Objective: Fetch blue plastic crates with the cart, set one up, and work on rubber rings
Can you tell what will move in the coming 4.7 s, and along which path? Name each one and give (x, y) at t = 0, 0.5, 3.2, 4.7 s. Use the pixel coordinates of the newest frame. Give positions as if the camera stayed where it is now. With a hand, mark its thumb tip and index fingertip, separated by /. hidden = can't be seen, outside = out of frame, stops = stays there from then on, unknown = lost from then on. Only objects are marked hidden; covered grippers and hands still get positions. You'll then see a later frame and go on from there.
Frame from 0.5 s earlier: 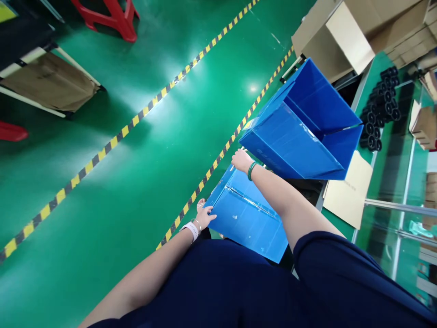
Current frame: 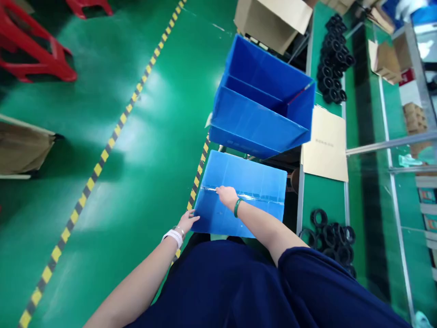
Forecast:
small metal cutter: (212, 190) (272, 200) hidden hidden
left hand: (198, 216)/(195, 211) (200, 212)/(195, 208) (196, 270)/(196, 253) (224, 204)/(211, 196)
right hand: (219, 192)/(218, 192) (280, 203)/(277, 203) unknown

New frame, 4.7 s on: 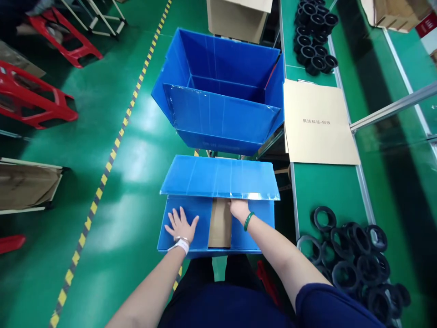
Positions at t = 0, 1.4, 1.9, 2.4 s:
blue plastic crate with taped flaps: (218, 206) (192, 196) (205, 194) (221, 197)
right hand: (227, 203)/(226, 191) (272, 198)/(276, 193) (283, 212)/(289, 206) (257, 264)/(270, 249)

